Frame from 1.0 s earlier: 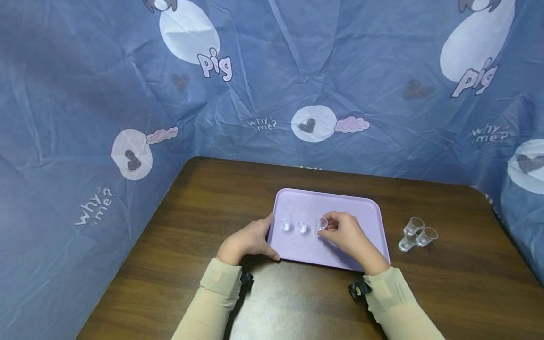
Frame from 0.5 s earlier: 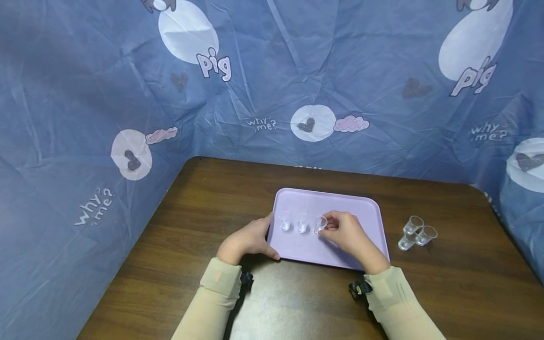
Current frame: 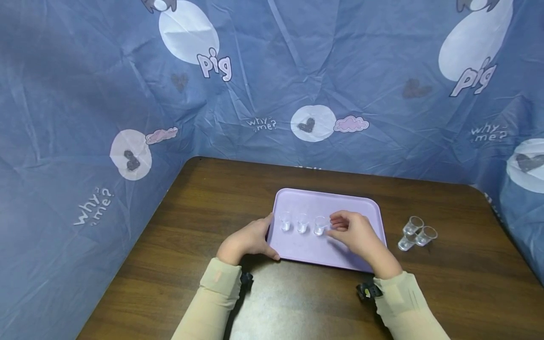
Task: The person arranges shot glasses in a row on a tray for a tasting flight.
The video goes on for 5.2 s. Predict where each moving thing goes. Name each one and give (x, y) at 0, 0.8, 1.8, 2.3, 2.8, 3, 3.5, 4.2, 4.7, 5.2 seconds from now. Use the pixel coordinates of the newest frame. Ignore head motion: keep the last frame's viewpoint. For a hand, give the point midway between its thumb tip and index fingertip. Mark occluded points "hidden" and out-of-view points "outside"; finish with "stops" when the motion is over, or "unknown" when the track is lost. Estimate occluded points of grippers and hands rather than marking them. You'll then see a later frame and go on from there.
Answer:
right hand: (323, 223) (347, 221) (379, 220) (394, 223) (402, 227) (404, 227) (404, 233) (401, 239) stops

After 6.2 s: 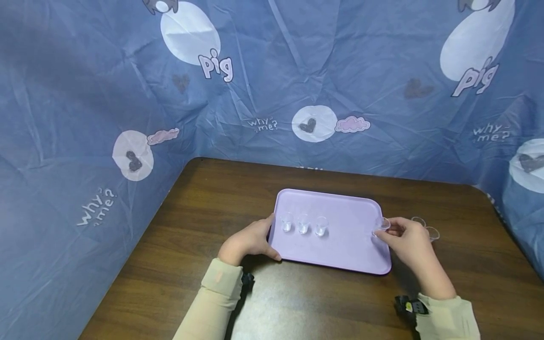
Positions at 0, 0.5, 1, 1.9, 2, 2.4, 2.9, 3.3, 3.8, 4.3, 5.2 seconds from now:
clear shot glass: (380, 230) (358, 228) (345, 228) (339, 230) stops
right hand: (372, 225) (350, 225) (338, 227) (333, 228) (333, 229) (333, 228) (338, 227) (346, 225) (356, 222) (368, 221) (396, 220)

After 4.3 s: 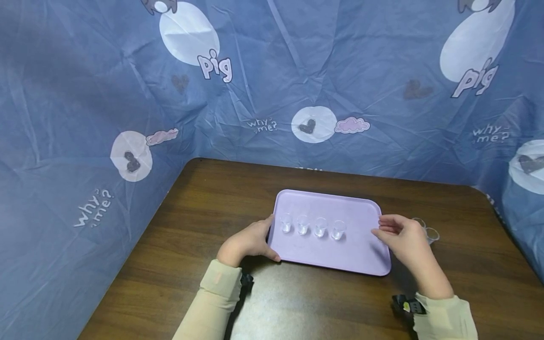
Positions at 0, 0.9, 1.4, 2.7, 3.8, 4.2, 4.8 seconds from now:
right hand: (367, 222) (396, 221) (409, 221) (421, 233) stops

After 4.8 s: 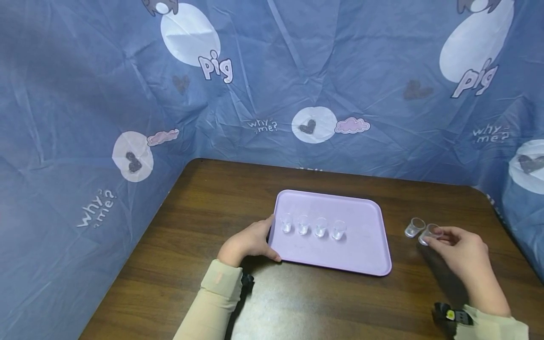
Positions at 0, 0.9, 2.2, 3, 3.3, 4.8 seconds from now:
clear shot glass: (428, 234) (396, 233) (357, 231) stops
right hand: (418, 233) (386, 231) (350, 229) (349, 231) (353, 230) (404, 216)

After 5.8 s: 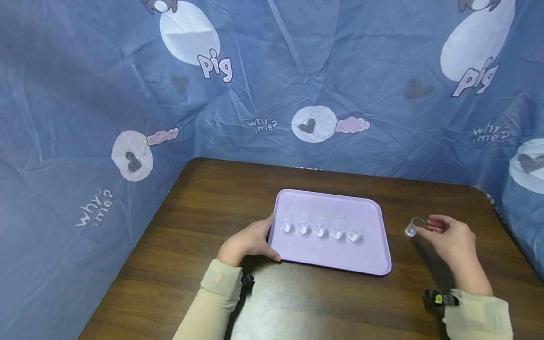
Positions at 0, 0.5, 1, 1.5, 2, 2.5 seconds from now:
clear shot glass: (415, 227) (414, 227) (412, 228) (401, 226) (380, 232) (373, 235)
right hand: (411, 220) (407, 226) (404, 224) (393, 224) (371, 230) (365, 234)

